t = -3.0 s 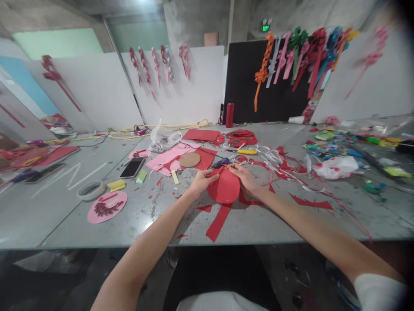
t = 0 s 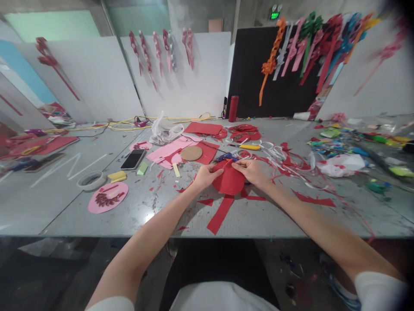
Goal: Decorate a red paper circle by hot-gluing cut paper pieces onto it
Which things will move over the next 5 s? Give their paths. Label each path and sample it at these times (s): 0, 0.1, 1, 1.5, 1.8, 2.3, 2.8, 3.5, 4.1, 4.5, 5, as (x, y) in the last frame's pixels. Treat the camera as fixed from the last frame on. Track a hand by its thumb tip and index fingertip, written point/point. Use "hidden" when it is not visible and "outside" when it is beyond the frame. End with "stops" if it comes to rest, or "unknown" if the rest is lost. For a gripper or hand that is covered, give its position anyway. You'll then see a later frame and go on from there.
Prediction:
red paper circle: (228, 179) (228, 179) (207, 157) (211, 160) (211, 160) (211, 161) (211, 161) (218, 173) (226, 186) (230, 189) (230, 189)
small gold buckle: hidden hidden (221, 192) (220, 191) hidden hidden hidden (228, 173) stops
left hand: (224, 170)/(223, 172) (224, 170)/(222, 172) (198, 153)/(199, 154) (202, 156)/(203, 158) stops
right hand: (232, 165)/(232, 169) (232, 164)/(233, 169) (222, 182)/(223, 179) (218, 191)/(220, 189) (218, 192)/(220, 190) (217, 192)/(220, 192) (218, 189)/(221, 191) (227, 170)/(224, 167) (232, 169)/(237, 163) (231, 175)/(229, 171) (229, 170)/(227, 170)

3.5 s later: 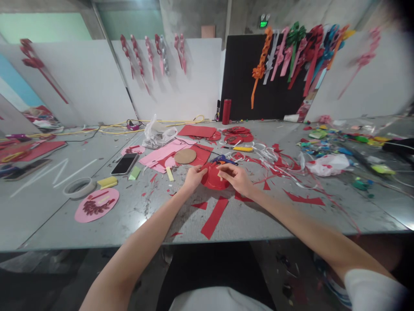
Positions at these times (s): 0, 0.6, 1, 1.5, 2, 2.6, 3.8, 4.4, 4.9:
red paper circle: (212, 176) (220, 189) (224, 192) (224, 191) (224, 192) (224, 192) (221, 195) (213, 199) (213, 199)
blue hot glue gun: (223, 160) (223, 160) (223, 160) (223, 160) (223, 160) (223, 160) (229, 149) (223, 158) (222, 158)
small gold buckle: (221, 175) (221, 171) (220, 174) (219, 173) (219, 175) (219, 176) (209, 190) (200, 186) (199, 186)
right hand: (220, 173)/(217, 170) (224, 172)/(230, 166) (224, 177)/(222, 174) (222, 172)/(220, 173) (221, 174)/(223, 178) (225, 170)/(226, 173) (231, 157)/(231, 153) (222, 164)/(228, 157) (225, 165)/(226, 157)

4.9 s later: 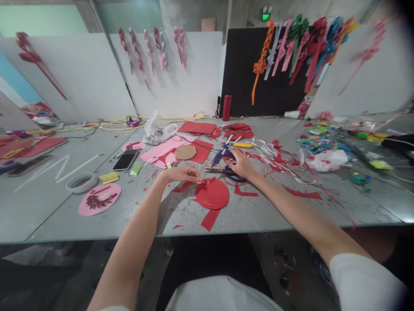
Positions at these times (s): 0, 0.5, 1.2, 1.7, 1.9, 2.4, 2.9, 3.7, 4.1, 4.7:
blue hot glue gun: (223, 154) (220, 158) (217, 162) (218, 161) (220, 157) (222, 155) (219, 158) (217, 162) stops
small gold buckle: (199, 181) (199, 185) (198, 186) (198, 190) (198, 188) (198, 184) stops
left hand: (200, 182)/(198, 184) (200, 186)/(197, 188) (199, 187)/(197, 189) (200, 192)/(196, 192) (199, 189)/(196, 191) (201, 185)/(197, 187) stops
right hand: (224, 161)/(226, 153) (220, 166)/(223, 156) (223, 167)/(221, 159) (221, 167)/(221, 159) (223, 164)/(223, 156) (224, 161)/(225, 154) (222, 165)/(222, 157) (222, 167)/(220, 159) stops

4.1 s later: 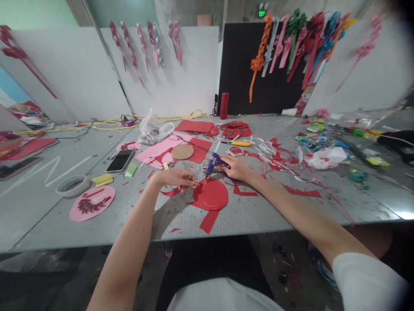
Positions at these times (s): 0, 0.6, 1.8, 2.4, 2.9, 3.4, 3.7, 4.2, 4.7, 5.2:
red paper circle: (212, 195) (212, 195) (212, 195) (212, 195) (212, 195) (212, 195) (199, 190) (203, 189) stops
blue hot glue gun: (214, 162) (214, 163) (214, 162) (214, 162) (214, 161) (221, 153) (224, 148) (225, 148) stops
left hand: (197, 187)/(192, 188) (197, 187)/(192, 187) (197, 186)/(192, 187) (197, 186)/(192, 187) (197, 186)/(192, 187) (198, 184)/(193, 186) (200, 167)/(199, 170) unknown
right hand: (220, 167)/(217, 159) (222, 166)/(217, 160) (223, 165)/(216, 160) (223, 165)/(216, 160) (225, 164)/(218, 159) (223, 158)/(224, 155) (226, 155)/(227, 154) stops

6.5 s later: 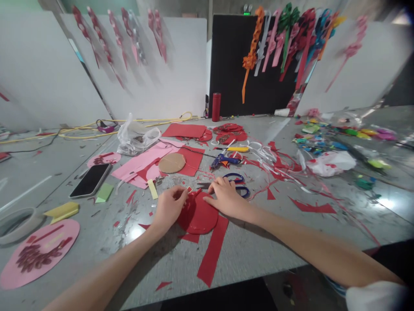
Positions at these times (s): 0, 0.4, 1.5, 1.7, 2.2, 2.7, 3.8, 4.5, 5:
red paper circle: (197, 213) (196, 209) (203, 199) (205, 203) (206, 204) (207, 208) (210, 209) stops
small gold buckle: hidden hidden (202, 180) (204, 182) (206, 180) (208, 184) (208, 187) stops
left hand: (189, 190)/(188, 196) (184, 185)/(184, 188) (195, 181)/(198, 182) (200, 185)/(203, 185) (201, 185)/(204, 177) (202, 186)/(203, 188) (205, 187)/(206, 186) stops
right hand: (204, 198)/(210, 195) (206, 189)/(208, 191) (211, 177)/(211, 175) (208, 183)/(206, 179) (212, 176)/(212, 178) (211, 181)/(212, 183) (210, 184)/(212, 185) (212, 180)/(212, 181) (209, 183)/(210, 184)

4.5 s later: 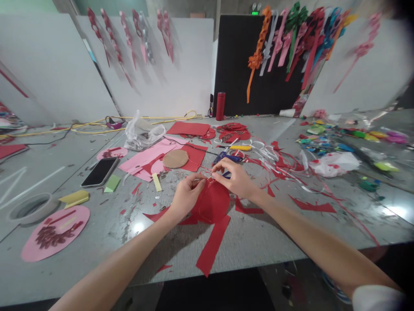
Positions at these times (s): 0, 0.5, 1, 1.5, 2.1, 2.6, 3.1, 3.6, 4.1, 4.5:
red paper circle: (210, 201) (212, 202) (211, 202) (212, 203) (211, 203) (209, 202) (209, 202) (209, 196) (201, 178) (202, 178)
small gold buckle: (210, 181) (210, 182) (210, 182) (210, 182) (210, 182) (208, 182) (207, 181) (206, 177) (189, 162) (190, 161)
left hand: (207, 180)/(208, 181) (208, 180)/(209, 180) (207, 180)/(208, 181) (207, 180)/(207, 181) (208, 181)/(208, 184) (204, 181)/(207, 183) (202, 179)/(205, 183) (201, 180)/(201, 185) (187, 169)/(188, 171) (189, 169)/(189, 171)
right hand: (213, 174)/(213, 175) (210, 177)/(211, 178) (211, 177)/(212, 179) (212, 177)/(213, 180) (211, 179)/(213, 182) (210, 180)/(211, 183) (210, 180)/(212, 184) (216, 169)/(217, 174) (225, 181)/(230, 179) (230, 186)/(231, 180)

